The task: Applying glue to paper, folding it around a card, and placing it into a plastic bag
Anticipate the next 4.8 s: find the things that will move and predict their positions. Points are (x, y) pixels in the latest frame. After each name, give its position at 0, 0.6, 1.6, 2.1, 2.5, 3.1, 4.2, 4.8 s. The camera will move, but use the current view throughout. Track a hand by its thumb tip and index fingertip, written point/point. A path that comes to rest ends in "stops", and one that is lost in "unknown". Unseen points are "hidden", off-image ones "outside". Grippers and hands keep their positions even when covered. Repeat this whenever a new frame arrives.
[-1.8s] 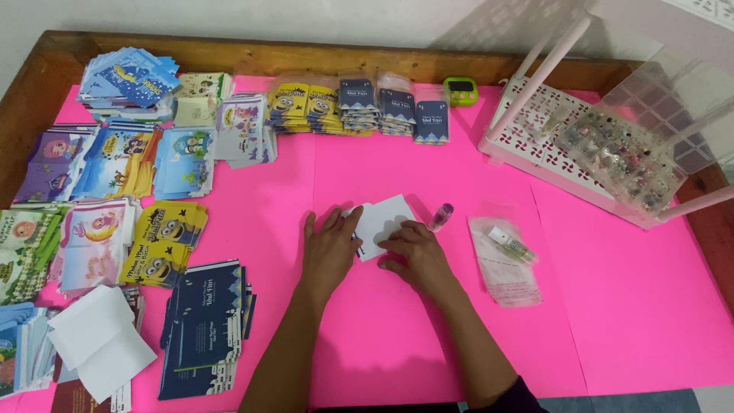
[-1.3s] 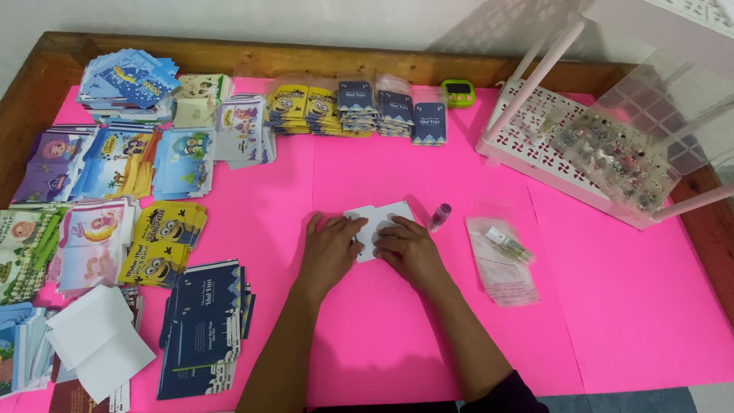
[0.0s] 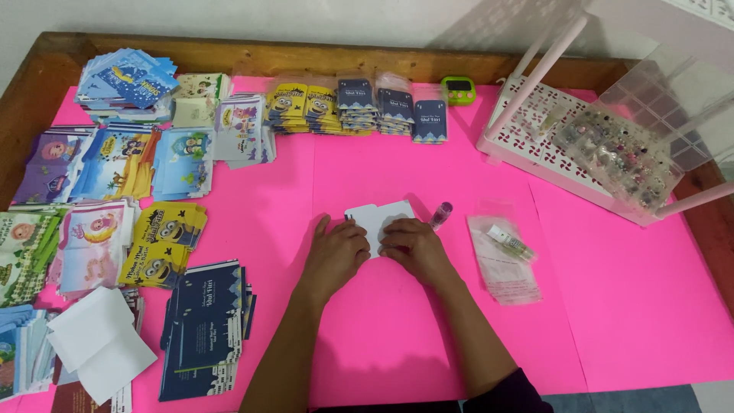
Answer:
left hand: (367, 251)/(367, 252) (365, 246)/(373, 234) (355, 231)/(329, 183) (352, 235)/(362, 218) (361, 256)/(369, 233) (355, 253)/(365, 229) (358, 251)/(349, 220) (358, 251)/(349, 220)
right hand: (381, 250)/(380, 243) (380, 253)/(378, 245) (369, 262)/(372, 239) (375, 252)/(374, 250) (376, 249)/(373, 248) (383, 243)/(380, 237) (388, 241)/(384, 238) (377, 243)/(380, 234)

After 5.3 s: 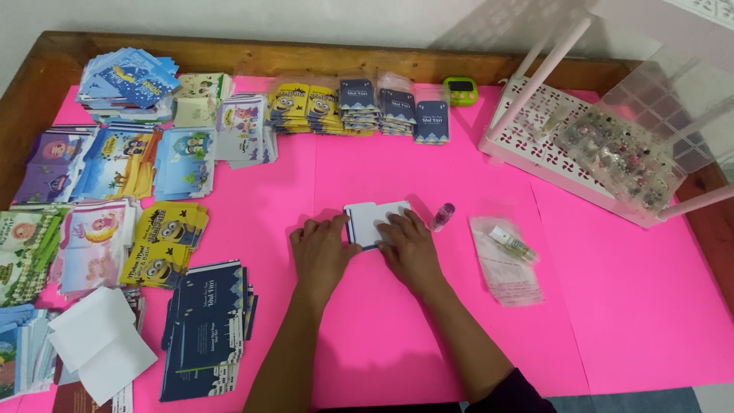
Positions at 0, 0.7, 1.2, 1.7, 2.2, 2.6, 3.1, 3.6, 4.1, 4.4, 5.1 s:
navy blue paper envelope with white inside: (380, 225) (360, 252) (364, 259) (369, 245) (369, 246) (370, 245) (372, 241) (373, 226) (373, 226) (374, 228) (377, 242)
left hand: (355, 247)/(346, 221) (327, 230)/(329, 225) (331, 231)/(338, 222) (350, 274)/(353, 240) (350, 271)/(355, 245) (352, 281)/(356, 256) (353, 261)/(353, 256) (354, 230)/(353, 219) (351, 231)/(351, 210) (352, 229)/(352, 210) (363, 235)/(354, 211)
right hand: (380, 243)/(380, 227) (368, 258)/(366, 239) (375, 250)/(370, 234) (381, 240)/(382, 224) (382, 240)/(378, 229) (384, 241)/(377, 230) (386, 241)/(377, 235) (390, 234)/(386, 236) (388, 239)/(390, 208) (389, 240)/(392, 206) (391, 244)/(397, 207)

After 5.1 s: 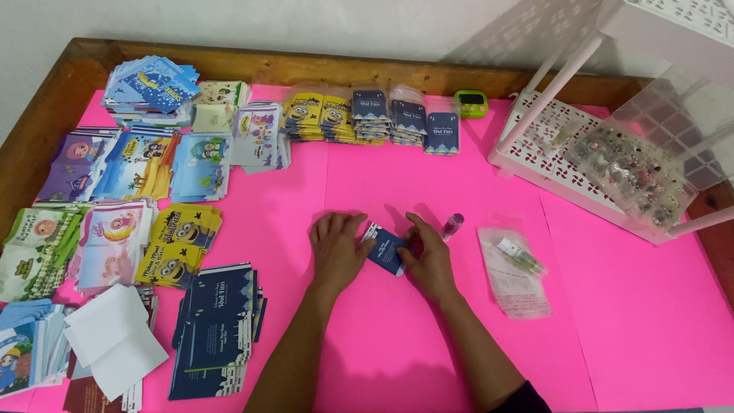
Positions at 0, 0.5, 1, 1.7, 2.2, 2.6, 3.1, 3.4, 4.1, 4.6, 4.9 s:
navy blue paper envelope with white inside: (385, 249) (385, 255) (388, 261) (386, 235) (394, 231) (392, 237) (386, 227) (379, 235) (379, 235) (389, 228) (389, 236)
left hand: (372, 242)/(364, 218) (374, 244)/(373, 226) (376, 250)/(372, 244) (369, 233)/(366, 223) (372, 243)/(371, 232) (376, 266)/(378, 245) (374, 261)/(372, 236) (376, 238)/(371, 233) (364, 231)/(366, 227) (372, 246)/(373, 240) (365, 241)/(371, 237)
right hand: (400, 252)/(406, 215) (394, 254)/(392, 227) (397, 256)/(393, 226) (404, 240)/(423, 208) (403, 241)/(420, 215) (405, 236)/(420, 217) (396, 243)/(400, 234) (391, 248)/(395, 241) (393, 248)/(395, 242) (397, 245)/(400, 239) (398, 238)/(394, 240)

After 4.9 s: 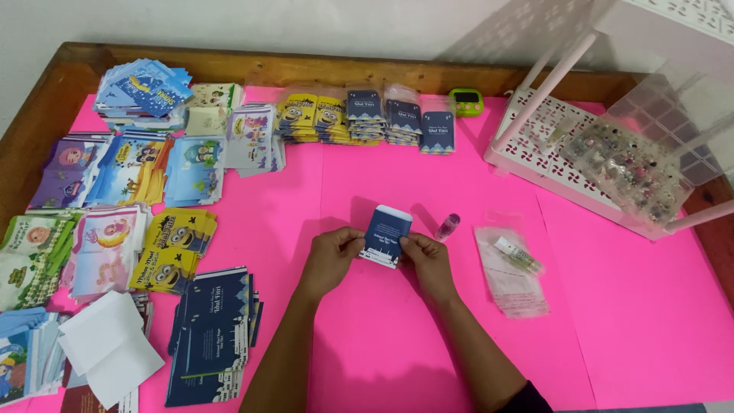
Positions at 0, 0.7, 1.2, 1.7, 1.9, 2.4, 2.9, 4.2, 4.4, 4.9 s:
navy blue paper envelope with white inside: (385, 236) (389, 252) (388, 250) (384, 243) (377, 233) (373, 236) (375, 238) (372, 239) (369, 242) (376, 246)
clear plastic bag: hidden hidden hidden hidden hidden hidden hidden (434, 262) (397, 250) (389, 236)
left hand: (362, 242)/(367, 238) (368, 267)/(369, 261) (373, 267)/(371, 267) (370, 240)/(370, 242) (363, 232)/(363, 237) (358, 231)/(356, 236) (360, 232)/(358, 236) (354, 238)/(367, 231) (354, 236)/(363, 241) (365, 243)/(364, 245)
right hand: (394, 239)/(390, 241) (404, 233)/(403, 249) (410, 235)/(402, 236) (397, 238)/(394, 248) (400, 239)/(400, 252) (517, 220)/(523, 214) (484, 229)/(487, 225) (457, 244)/(445, 242) (416, 239)/(409, 234) (410, 238)/(403, 214)

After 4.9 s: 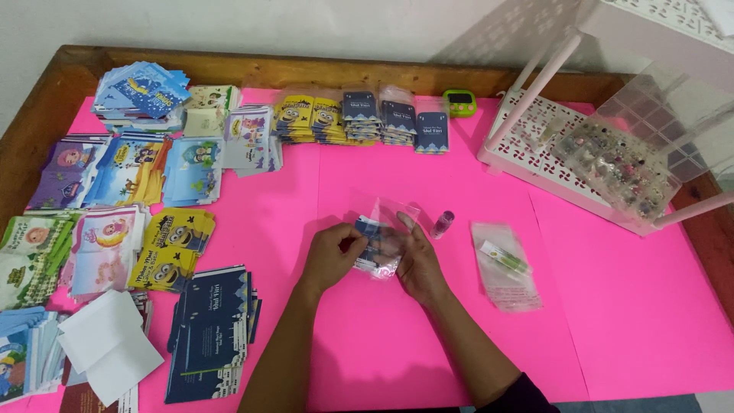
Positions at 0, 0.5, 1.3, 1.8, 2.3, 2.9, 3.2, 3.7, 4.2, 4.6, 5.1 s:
navy blue paper envelope with white inside: (374, 245) (374, 252) (371, 244) (367, 232) (356, 231) (350, 241) (351, 237) (362, 240) (355, 240) (353, 242) (359, 239)
clear plastic bag: (387, 235) (403, 226) (400, 228) (405, 222) (415, 220) stops
left hand: (363, 242)/(362, 245) (368, 253)/(368, 250) (365, 247)/(366, 244) (354, 239)/(362, 229) (350, 247)/(345, 204) (345, 241)/(343, 237) (346, 235)/(345, 232) (345, 235)/(355, 228) (355, 239)/(356, 223) (354, 234)/(353, 234) (355, 234)/(355, 229)
right hand: (407, 236)/(399, 214) (398, 237)/(409, 231) (375, 255)/(384, 250) (386, 244)/(400, 239) (389, 242)/(404, 239) (396, 239)/(404, 240) (393, 239)/(401, 238) (394, 239)/(405, 239) (392, 239)/(402, 240) (381, 246)/(391, 239) (379, 249)/(385, 241)

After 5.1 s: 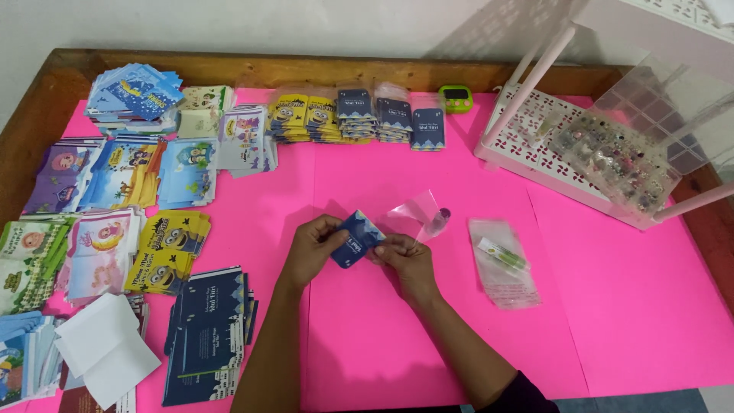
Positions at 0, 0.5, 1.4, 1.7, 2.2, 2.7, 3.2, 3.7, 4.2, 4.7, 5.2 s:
navy blue paper envelope with white inside: (354, 239) (351, 242) (349, 244) (357, 241) (362, 251) (370, 235) (383, 233) (390, 232) (391, 231) (379, 227) (379, 230)
clear plastic bag: (409, 223) (409, 226) (412, 222) (415, 222) (407, 224) (403, 222) (392, 231) (392, 231) (386, 234) (373, 230) (371, 232)
left hand: (350, 234)/(350, 229) (346, 235)/(344, 235) (344, 236)/(342, 237) (352, 237)/(350, 237) (359, 249)/(359, 245) (352, 239)/(355, 233) (355, 242)/(356, 229) (362, 249)/(359, 238) (371, 256)/(370, 248) (363, 242)/(357, 241) (351, 231)/(348, 230)
right hand: (376, 248)/(381, 240) (381, 243)/(389, 232) (394, 237)/(400, 231) (388, 239)/(396, 234) (384, 244)/(390, 236) (385, 238)/(390, 230) (381, 245)/(387, 239) (374, 250)/(381, 249) (360, 260)/(365, 258) (389, 235)/(387, 237) (393, 241)/(396, 233)

